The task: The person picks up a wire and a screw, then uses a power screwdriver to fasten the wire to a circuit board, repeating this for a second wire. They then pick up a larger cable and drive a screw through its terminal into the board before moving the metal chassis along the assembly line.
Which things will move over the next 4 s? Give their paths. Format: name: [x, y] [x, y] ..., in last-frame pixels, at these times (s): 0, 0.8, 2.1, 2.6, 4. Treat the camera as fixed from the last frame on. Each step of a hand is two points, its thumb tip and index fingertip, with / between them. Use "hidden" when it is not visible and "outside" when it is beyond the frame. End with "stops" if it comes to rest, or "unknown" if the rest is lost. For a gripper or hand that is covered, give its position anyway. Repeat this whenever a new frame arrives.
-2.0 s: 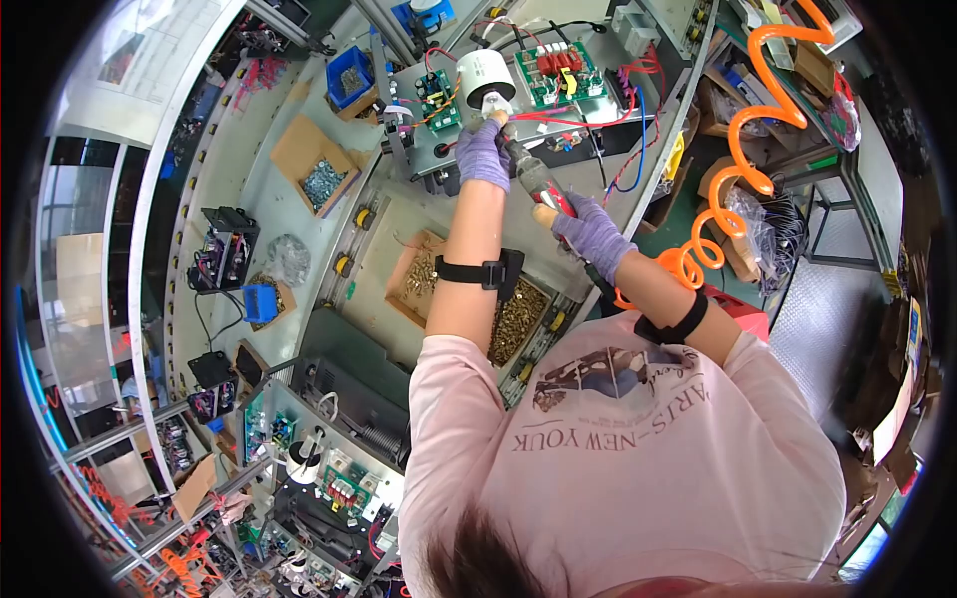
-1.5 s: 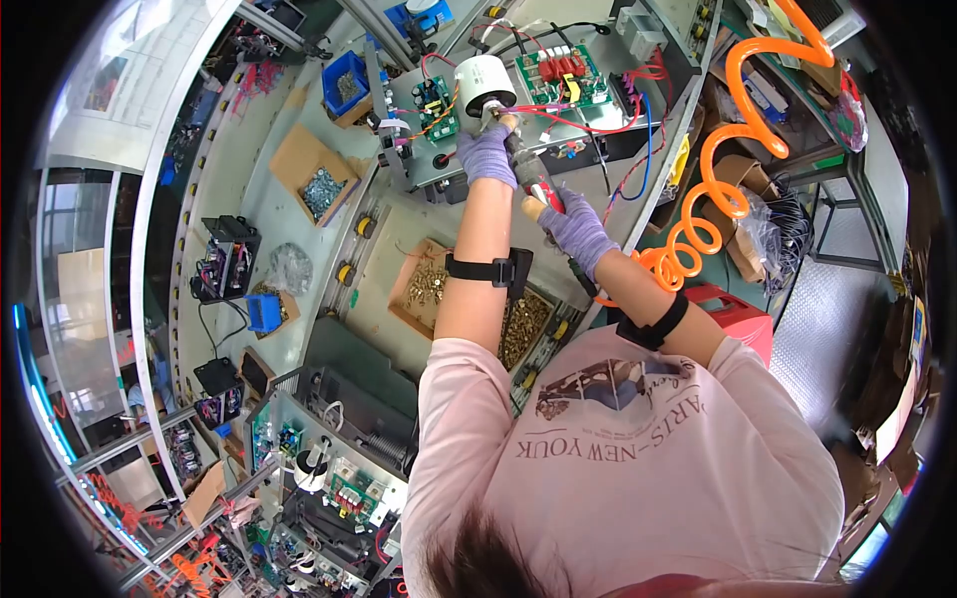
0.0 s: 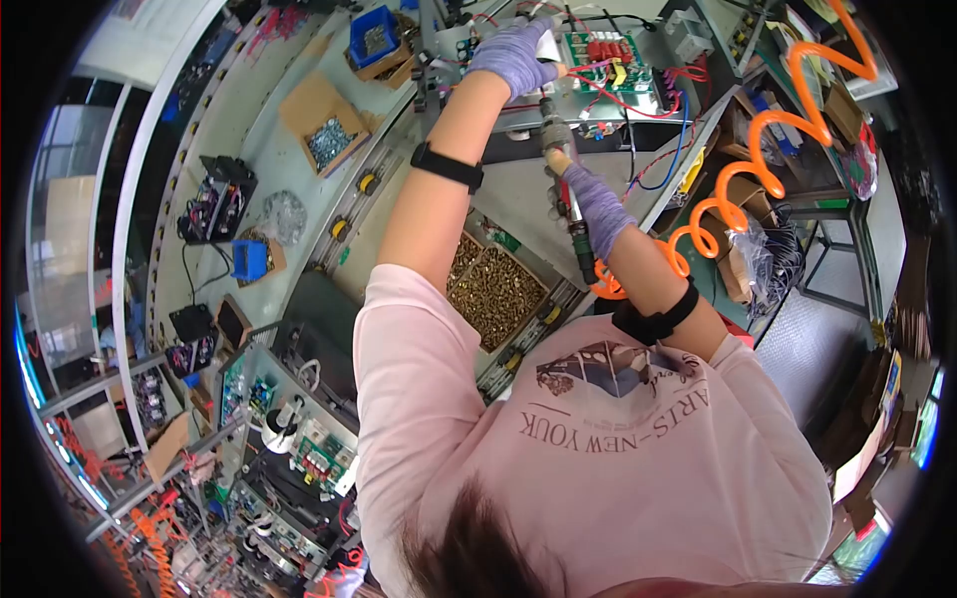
red and grey power screwdriver: [561, 167] [595, 245] [617, 318] [704, 288] [715, 20]
blue cable with ring terminal: [679, 147] [679, 147] [679, 147] [679, 147] [573, 133]
brass screw: hidden hidden [534, 259] [639, 172] outside
left hand: [560, 67]/[546, 23] [446, 285]/[438, 280] [533, 255]/[535, 244] [634, 197]/[628, 175] [511, 110]/[489, 113]
right hand: [551, 155]/[551, 175] [590, 252]/[593, 254] [627, 355]/[619, 318] [711, 328]/[691, 295] [721, 42]/[700, 28]

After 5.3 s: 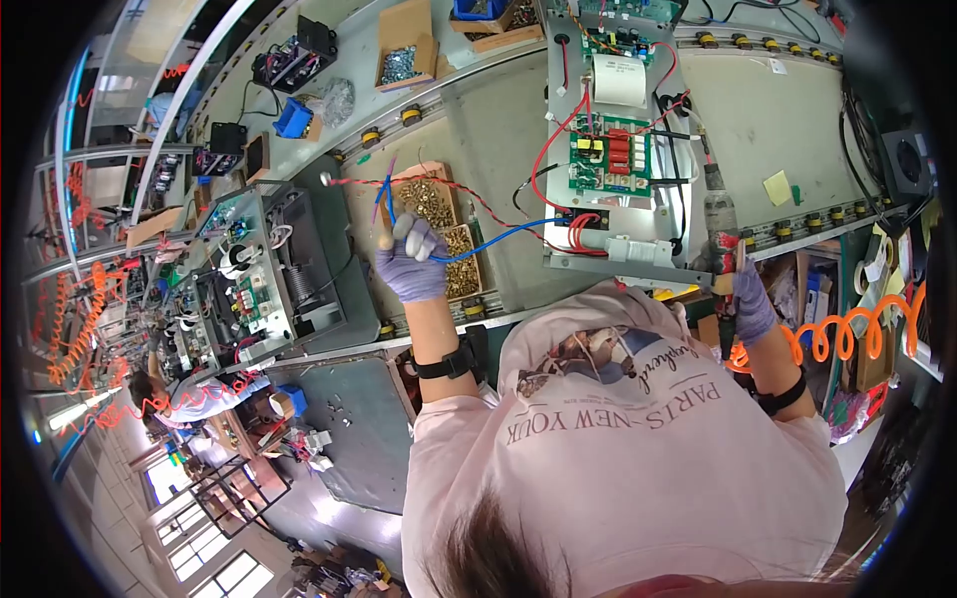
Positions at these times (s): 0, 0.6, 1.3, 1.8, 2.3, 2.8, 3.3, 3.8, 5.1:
red and grey power screwdriver: [724, 236] [721, 237] [784, 214] [770, 189] [754, 163] [746, 154] [726, 114] [723, 105] [697, 253]
blue cable with ring terminal: [456, 256] [430, 235] [560, 77] [645, 112] [643, 113] [645, 122] [647, 118] [647, 120] [538, 175]
brass screw: hidden [699, 128] [776, 104] [707, 104] [689, 91] [678, 87] [649, 84] [644, 85] hidden
left hand: [392, 227]/[401, 194] [387, 206]/[372, 195] [568, 102]/[559, 83] [645, 111]/[650, 110] [648, 105]/[651, 110] [652, 120]/[655, 124] [670, 123]/[667, 141] [666, 128]/[664, 145] [647, 325]/[644, 260]
right hand: [716, 272]/[713, 242] [732, 262]/[715, 244] [776, 260]/[773, 219] [779, 226]/[777, 185] [766, 202]/[760, 161] [757, 184]/[758, 154] [750, 138]/[737, 105] [740, 126]/[733, 90] [736, 279]/[829, 249]

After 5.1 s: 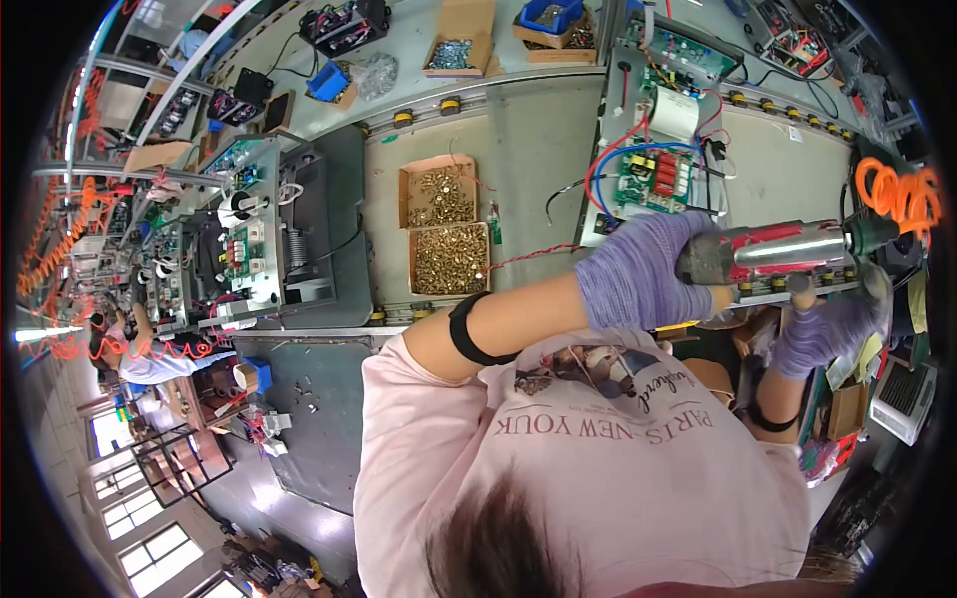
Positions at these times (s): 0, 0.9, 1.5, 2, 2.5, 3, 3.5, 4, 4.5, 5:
red and grey power screwdriver: [766, 250] [681, 347] [766, 290] [720, 361] [675, 329] [654, 319] [668, 302] [667, 272] [711, 272] [747, 300]
metal chassis with circuit boards: [661, 152] [669, 171] [623, 179] [597, 174] stops
brass screw: hidden hidden hidden hidden hidden hidden hidden [565, 234] [592, 213] hidden
left hand: [723, 306]/[715, 255] [621, 124]/[610, 119] [573, 185]/[554, 166] [450, 275]/[442, 257] [431, 255]/[433, 248] [418, 247]/[420, 249] [452, 204]/[471, 210] [552, 226]/[568, 233] [583, 210]/[597, 220] [612, 110]/[616, 96]
right hand: [793, 274]/[857, 255] [653, 325]/[666, 317] [748, 280]/[754, 269] [736, 350]/[751, 325] [668, 322]/[690, 299] [646, 318]/[667, 286] [691, 315]/[708, 284] [702, 276]/[716, 251] [742, 284]/[757, 260] [780, 310]/[791, 293]

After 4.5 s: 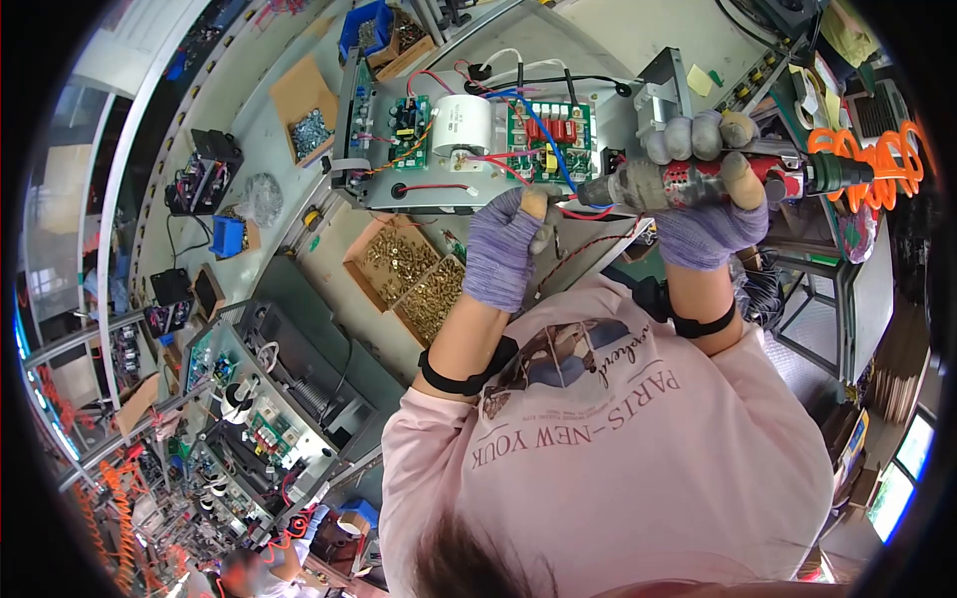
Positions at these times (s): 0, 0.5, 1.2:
red and grey power screwdriver: [706, 181] [746, 178] [756, 186]
left hand: [535, 197]/[552, 193] [485, 79]/[478, 64] [434, 16]/[415, 27]
right hand: [742, 173]/[740, 139] [781, 166]/[779, 142] [779, 173]/[777, 149]

